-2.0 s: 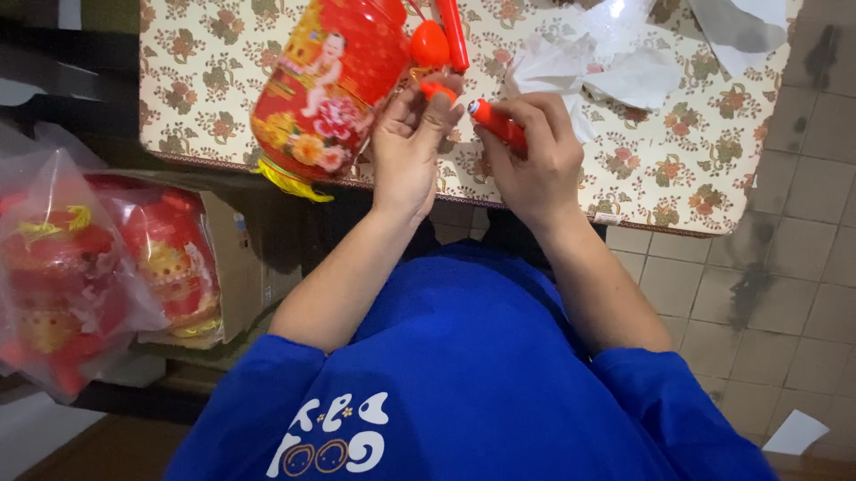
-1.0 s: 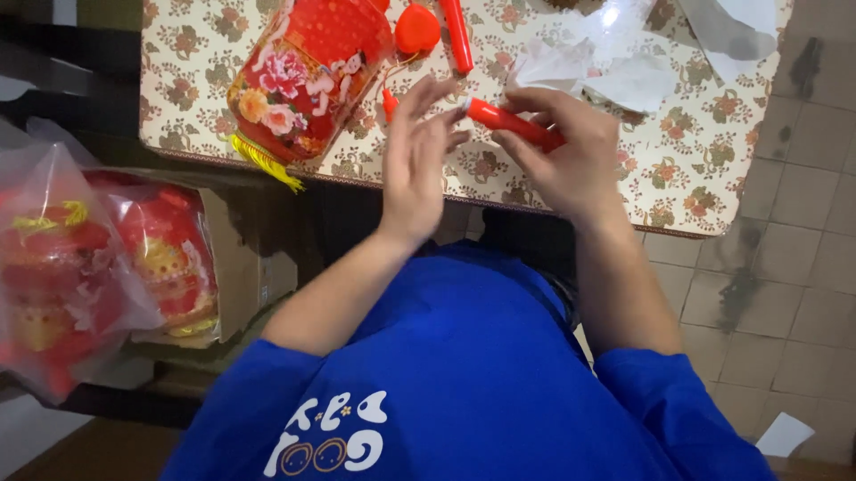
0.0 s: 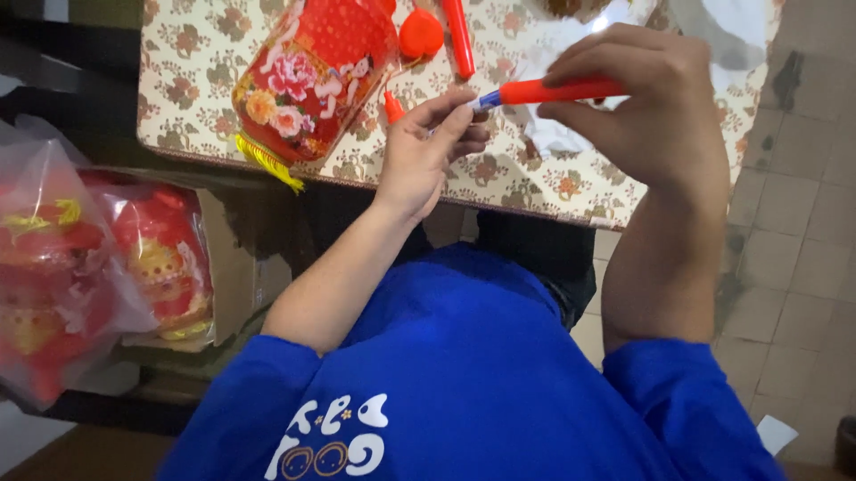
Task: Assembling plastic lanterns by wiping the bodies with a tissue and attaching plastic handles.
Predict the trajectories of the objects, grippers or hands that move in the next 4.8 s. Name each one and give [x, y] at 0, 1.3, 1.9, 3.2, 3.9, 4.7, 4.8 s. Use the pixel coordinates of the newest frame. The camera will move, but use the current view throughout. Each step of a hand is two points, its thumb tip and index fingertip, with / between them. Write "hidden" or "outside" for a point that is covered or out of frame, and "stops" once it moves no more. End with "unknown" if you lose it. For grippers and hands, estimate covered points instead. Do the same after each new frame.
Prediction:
red plastic handle tube: [562, 91] [609, 24] [584, 68] [525, 101] [543, 124] [544, 112] [551, 107]
small battery: [490, 100] hidden [456, 119] stops
crumpled white tissue: [555, 118] [555, 118] [555, 118] [558, 67] [549, 81] [540, 88] [544, 88]
left hand: [467, 112]/[473, 93] [437, 121]/[465, 99] [488, 132]/[482, 56] [512, 155]/[520, 155] [528, 168]/[524, 155] [519, 166]/[519, 146] [522, 172]/[525, 141]
right hand: [532, 100]/[552, 76] [635, 32]/[615, 6] [580, 75]/[593, 42] [590, 81]/[558, 67] [570, 114]/[532, 118] [564, 112]/[538, 122] [569, 103]/[545, 123]

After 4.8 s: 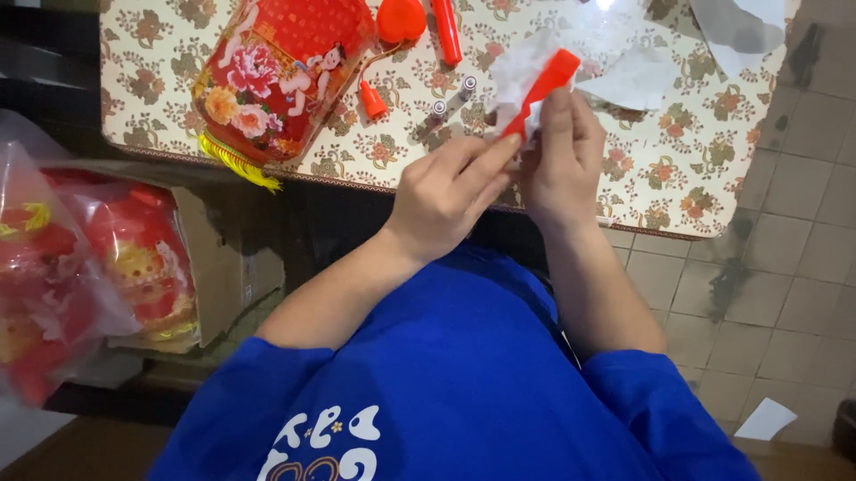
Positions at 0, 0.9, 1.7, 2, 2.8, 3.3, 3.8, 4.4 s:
red plastic handle tube: [538, 99] [459, 130] [467, 118] [511, 119] [508, 118] [500, 119] [472, 126] [489, 124]
crumpled white tissue: [527, 80] [471, 130] [515, 103] [558, 44] [564, 49] [605, 31] [590, 38] [590, 38]
left hand: [508, 170]/[509, 138] [455, 136]/[456, 108] [435, 136]/[425, 122] [487, 170]/[469, 160] [480, 164]/[474, 166] [465, 160]/[455, 151] [427, 138]/[426, 107] [378, 101]/[369, 82]
right hand: [557, 96]/[533, 116] [472, 135]/[457, 116] [539, 104]/[510, 92] [574, 96]/[555, 67] [542, 92]/[532, 73] [587, 73]/[574, 65] [484, 142]/[485, 105] [497, 140]/[500, 110]

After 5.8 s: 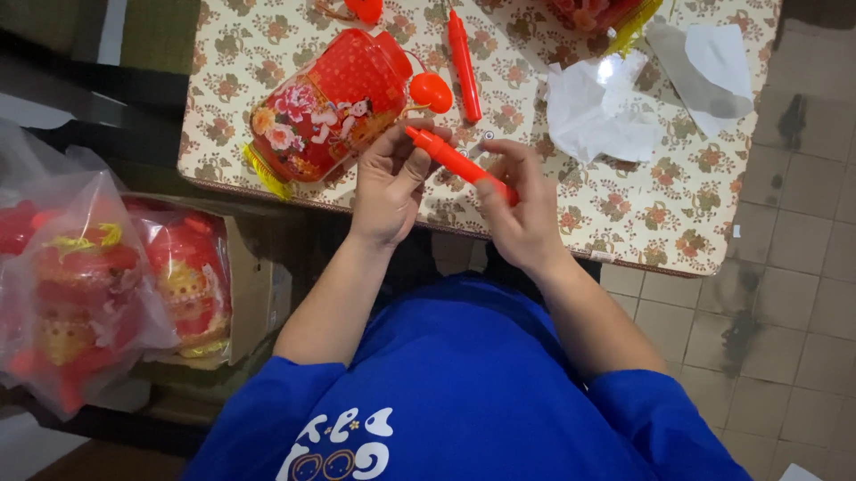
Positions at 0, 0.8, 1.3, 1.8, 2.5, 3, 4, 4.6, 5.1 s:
red plastic handle tube: [471, 171] [462, 175] [462, 177] [452, 176] [413, 200] [417, 184] [408, 189] [403, 177] [342, 213]
crumpled white tissue: [591, 107] [591, 107] [591, 107] [591, 107] [576, 102] [542, 93] [412, 162] [384, 173] [375, 177]
left hand: [426, 153]/[429, 124] [413, 150]/[414, 122] [415, 149]/[416, 123] [423, 156]/[428, 128] [409, 162]/[421, 148] [423, 177]/[417, 136] [408, 183]/[411, 172] [382, 186]/[397, 191] [342, 123]/[342, 77]
right hand: [491, 172]/[479, 167] [455, 194]/[474, 160] [456, 191]/[473, 165] [474, 180]/[459, 191] [540, 147]/[572, 110] [561, 115]/[558, 111] [424, 157]/[417, 164] [401, 181]/[400, 182] [387, 182]/[391, 198]

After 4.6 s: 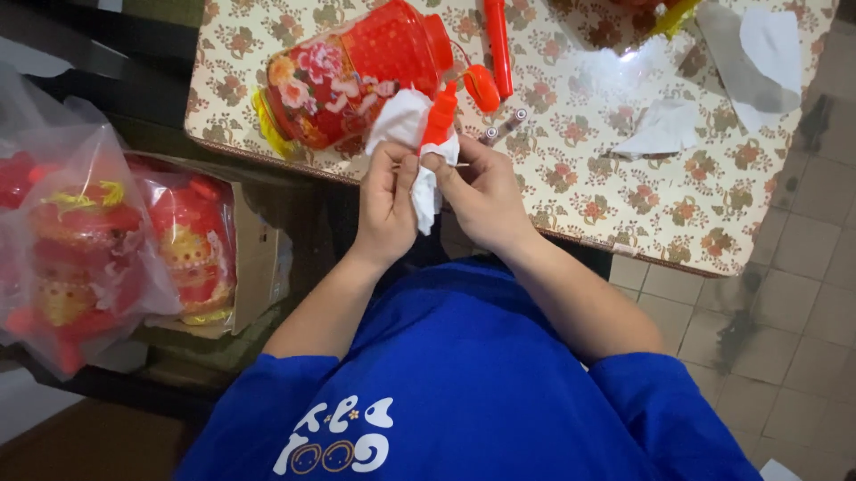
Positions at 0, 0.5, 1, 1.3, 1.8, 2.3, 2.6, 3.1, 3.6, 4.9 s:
red plastic lantern with yellow tassel: [356, 75] [356, 75] [359, 66] [358, 82] [349, 101] [315, 89] [309, 106] [311, 128] [295, 93] [298, 106]
red plastic handle tube: [428, 150] [367, 54] stops
crumpled white tissue: [412, 144] [403, 148] [462, 66] [422, 34] [371, 35] [364, 69] [370, 75] [337, 37] [339, 83] [382, 106]
left hand: [407, 158]/[421, 165] [367, 86]/[373, 33] [367, 123]/[327, 12] [349, 110]/[319, 64] [389, 163]/[298, 77] [363, 168]/[303, 92] [331, 171]/[310, 95] [286, 151]/[333, 94] [283, 119]/[287, 67] [271, 141]/[286, 70]
right hand: [426, 155]/[424, 156] [411, 154]/[414, 172] [459, 83]/[472, 74] [409, 99]/[400, 48] [382, 120]/[372, 50] [355, 186]/[365, 83] [342, 188]/[374, 44] [347, 158]/[342, 18] [340, 205]/[341, 94] [364, 192]/[373, 82]

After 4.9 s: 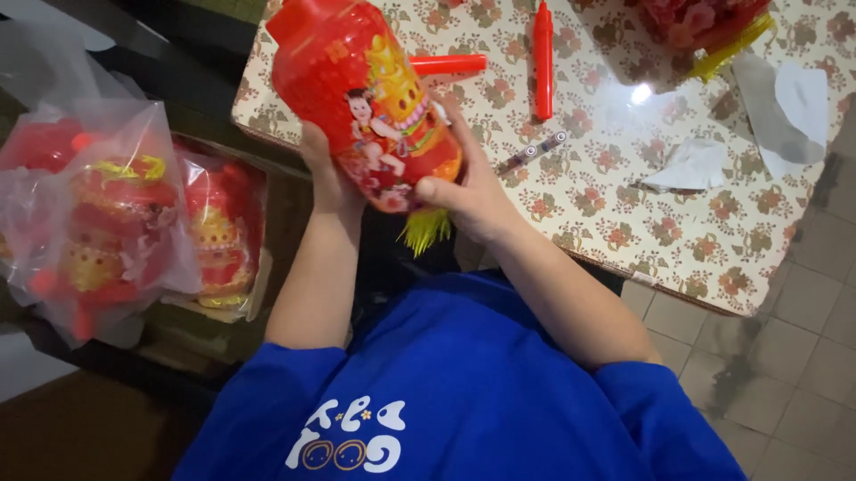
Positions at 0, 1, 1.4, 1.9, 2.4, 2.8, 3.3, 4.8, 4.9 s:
red plastic lantern with yellow tassel: [368, 104] [401, 81] [393, 90] [389, 74] [426, 209] [380, 261] [322, 186] [328, 15] [327, 27]
crumpled white tissue: [441, 114] [485, 117] [476, 74] [543, 53] [627, 97] [644, 113] stops
left hand: [333, 134]/[351, 71] [400, 169]/[292, 92] [426, 173]/[315, 118] [402, 151]/[294, 82] [378, 241]/[437, 131] [332, 260]/[467, 209] [253, 178]/[448, 122] [329, 104]/[311, 10] [314, 51]/outside
right hand: [412, 192]/[430, 91] [512, 148]/[507, 55] [424, 159]/[432, 89] [548, 76]/[551, 46] [624, 103]/[625, 56] [418, 141]/[396, 99] [411, 100]/[394, 100] [443, 70]/[425, 26] [442, 70]/[421, 30]

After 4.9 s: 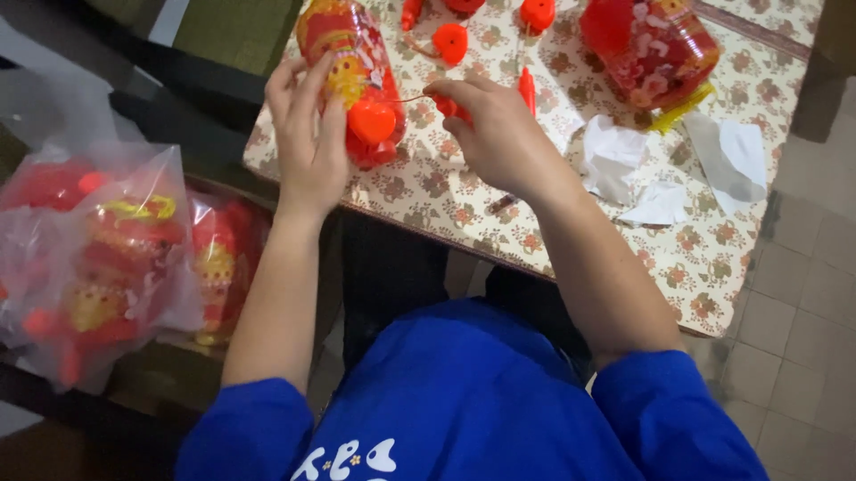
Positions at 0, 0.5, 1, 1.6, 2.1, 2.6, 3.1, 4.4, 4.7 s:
red plastic lantern with yellow tassel: [350, 80] [356, 77] [359, 21] outside outside outside outside outside outside
red plastic handle tube: [457, 114] [433, 125] [440, 87] outside [413, 13] stops
small red handle cap: [440, 100] [423, 67] [436, 20] hidden hidden hidden hidden hidden hidden
red plastic lantern with yellow tassel: [650, 48] [650, 48] [650, 48] [650, 48] [650, 48] [650, 48] outside [694, 92] [656, 86]
red plastic handle with pointed cap: [527, 92] [527, 92] [527, 92] [527, 92] [527, 92] [527, 92] [527, 92] [539, 194] [525, 187]
left hand: [339, 99]/[334, 56] [344, 74]/[332, 20] [357, 11]/outside outside outside outside outside [532, 86]/[525, 65] [484, 122]/[475, 70]
right hand: [450, 117]/[431, 84] [422, 87]/[429, 48] [430, 37]/[435, 10] outside outside outside outside [650, 145]/[706, 44] [629, 137]/[670, 44]

